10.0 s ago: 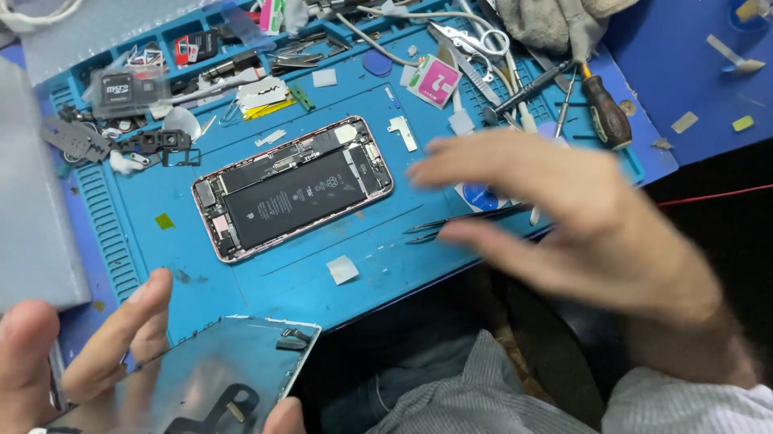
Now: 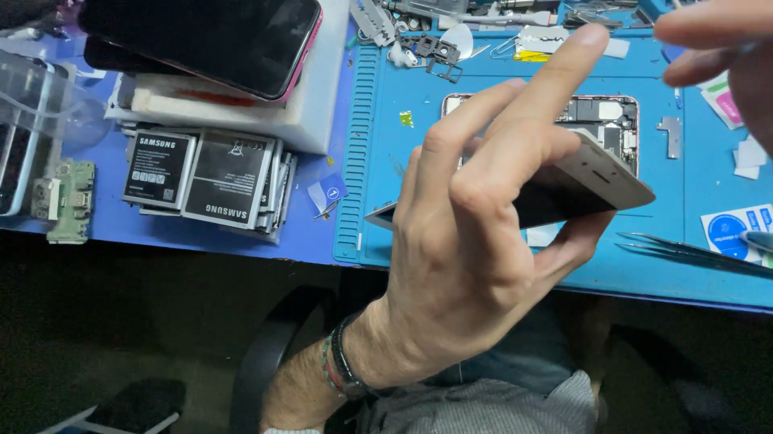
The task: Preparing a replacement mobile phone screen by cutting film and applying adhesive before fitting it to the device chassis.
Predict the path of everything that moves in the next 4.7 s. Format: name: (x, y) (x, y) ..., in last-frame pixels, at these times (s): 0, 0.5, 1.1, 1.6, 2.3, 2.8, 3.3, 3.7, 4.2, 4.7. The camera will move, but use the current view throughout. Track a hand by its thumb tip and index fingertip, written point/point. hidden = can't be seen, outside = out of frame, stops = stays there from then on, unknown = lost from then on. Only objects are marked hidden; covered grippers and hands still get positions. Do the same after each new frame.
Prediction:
white phone screen assembly: (519, 193) (524, 191) (517, 194) (500, 178) (505, 176) (502, 157) (445, 220) (451, 241) (460, 249) (468, 235)
flat black pry tool: hidden outside (751, 92) (716, 138) (709, 169) hidden hidden hidden hidden hidden
left hand: (601, 155)/(540, 152) (608, 202)/(525, 158) (609, 206)/(502, 156) (592, 194)/(484, 131) (595, 186)/(498, 124) (587, 179)/(494, 68) (519, 228)/(505, 112) (514, 258)/(535, 131) (511, 276)/(531, 165) (543, 257)/(584, 139)
right hand: (729, 70)/(676, 64) outside (723, 116)/(675, 101) outside/(701, 58) (730, 125)/(690, 71) outside/(771, 139) (514, 350)/(501, 325) (460, 422)/(448, 405) outside (702, 359)/(650, 347)

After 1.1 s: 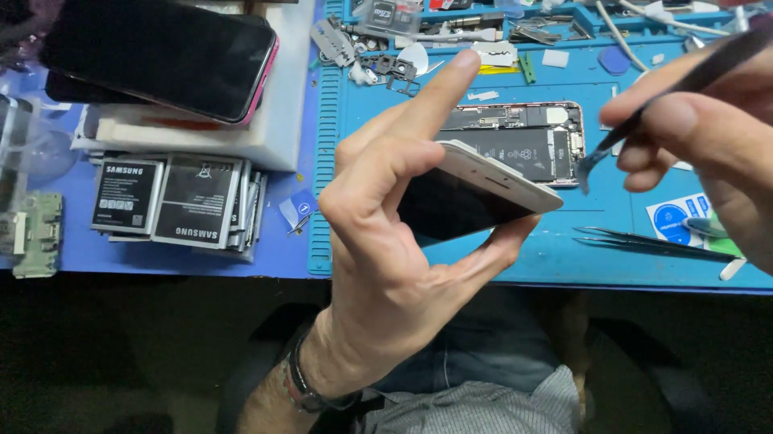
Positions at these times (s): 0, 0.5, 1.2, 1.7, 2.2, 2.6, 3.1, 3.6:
white phone screen assembly: (457, 199) (443, 185) (449, 184) (446, 166) (407, 228) (414, 247) (423, 255) (426, 241)
flat black pry tool: (670, 94) (644, 137) (648, 165) hidden hidden hidden hidden hidden
left hand: (545, 205)/(431, 166) (530, 195)/(418, 144) (533, 188)/(432, 137) (526, 181)/(424, 88) (476, 231)/(448, 124) (473, 260)/(479, 140) (473, 277)/(479, 172) (499, 256)/(517, 145)
right hand: (649, 116)/(610, 105) (705, 102)/(626, 66) (660, 124)/(622, 77) (703, 127)/(696, 134) (495, 350)/(480, 327) (450, 429)/(438, 412) outside (668, 344)/(622, 336)

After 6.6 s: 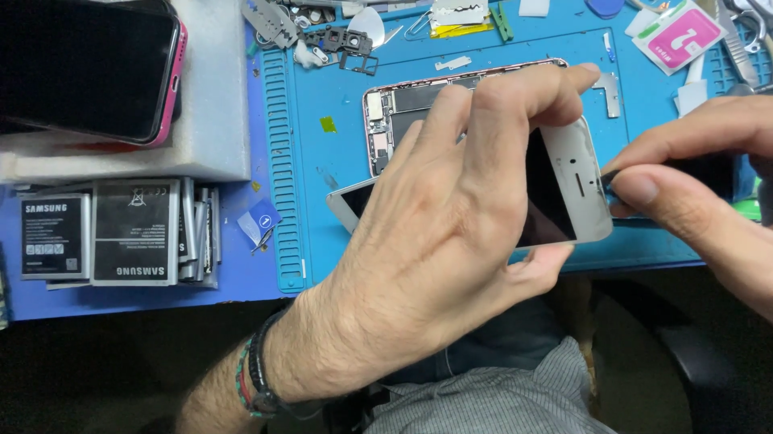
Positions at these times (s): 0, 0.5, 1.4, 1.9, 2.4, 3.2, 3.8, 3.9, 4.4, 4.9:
white phone screen assembly: (471, 199) (471, 197) (471, 195) (471, 196) (468, 192) (465, 189) stops
flat black pry tool: (682, 181) (679, 181) (679, 186) (679, 191) (679, 193) (675, 194) (673, 196) (672, 196) (678, 202) (676, 206)
left hand: (537, 244)/(567, 84) (535, 244)/(564, 92) (536, 242)/(558, 89) (556, 238)/(560, 86) (592, 231)/(554, 79) (572, 227)/(539, 77) (581, 219)/(530, 72) (582, 220)/(533, 72) (596, 225)/(537, 71) (601, 230)/(523, 77)
right hand: (622, 174)/(617, 166) (620, 178)/(615, 170) (624, 182)/(621, 176) (624, 190)/(621, 183) (621, 194)/(618, 190) (618, 194)/(619, 193) (617, 197)/(612, 199) (617, 195)/(613, 202) (620, 200)/(617, 201) (622, 202)/(619, 200)

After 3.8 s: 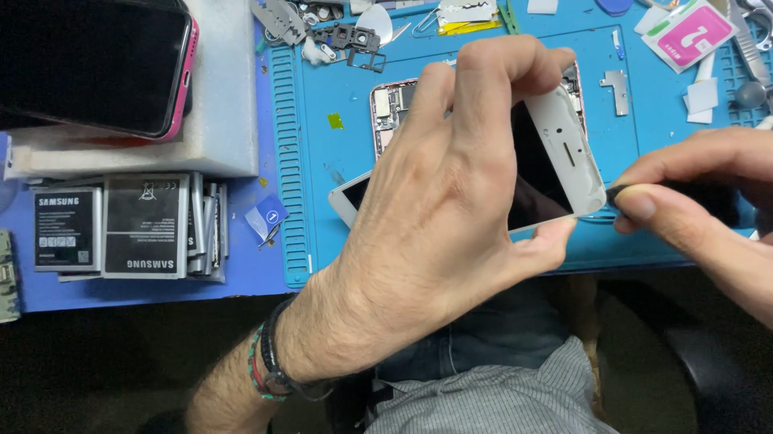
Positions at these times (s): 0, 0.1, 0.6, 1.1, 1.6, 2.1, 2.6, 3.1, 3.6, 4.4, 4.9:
white phone screen assembly: (471, 182) (470, 182) (472, 184) (470, 185) (467, 190) (468, 192) (466, 210) (475, 239) (480, 238) stops
flat black pry tool: (682, 195) (681, 195) (687, 201) (685, 205) (663, 238) (660, 261) (708, 206) (681, 218) (695, 210) (678, 212) (671, 199)
left hand: (589, 216)/(540, 69) (589, 218)/(543, 68) (604, 223)/(547, 68) (609, 228)/(532, 74) (616, 238)/(530, 79) (598, 238)/(531, 91) (542, 260)/(555, 144) (544, 219)/(549, 215) (534, 234)/(555, 211) (537, 245)/(561, 204) (533, 247)/(560, 206)
right hand: (625, 196)/(620, 198) (625, 193)/(621, 201) (628, 199)/(625, 200) (630, 201)/(627, 199) (632, 214)/(634, 211) (631, 227)/(639, 227) (694, 198)/(668, 193) (644, 215)/(626, 219) (671, 212)/(638, 213) (637, 209)/(625, 215) (626, 196)/(615, 204)

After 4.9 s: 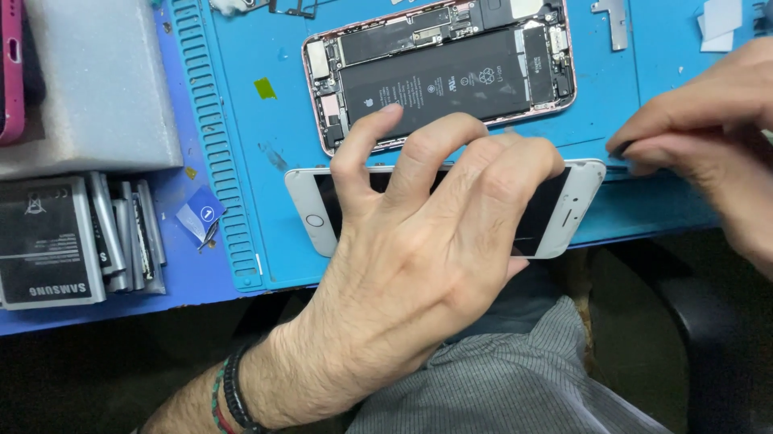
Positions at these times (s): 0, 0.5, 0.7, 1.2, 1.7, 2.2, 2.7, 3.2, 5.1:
white phone screen assembly: (443, 210) (442, 209) (442, 210) (444, 216) (445, 217) (448, 214) (449, 217) (451, 213) (461, 204)
flat black pry tool: (676, 140) (667, 144) (667, 146) (649, 155) (643, 174) (641, 176) (647, 168) (647, 162) (749, 60)
left hand: (510, 215)/(536, 167) (510, 173)/(543, 168) (505, 170)/(547, 163) (518, 180)/(542, 173) (500, 177)/(525, 182) (557, 175)/(555, 180) (548, 179)/(576, 179) (554, 171)/(574, 177) (536, 183)/(595, 158)
right hand: (622, 140)/(609, 151) (622, 140)/(605, 152) (625, 139)/(607, 152) (621, 155)/(600, 148) (633, 205)/(599, 153) (631, 200)/(603, 148) (606, 167)/(606, 199) (605, 171)/(612, 204) (715, 76)/(724, 63)

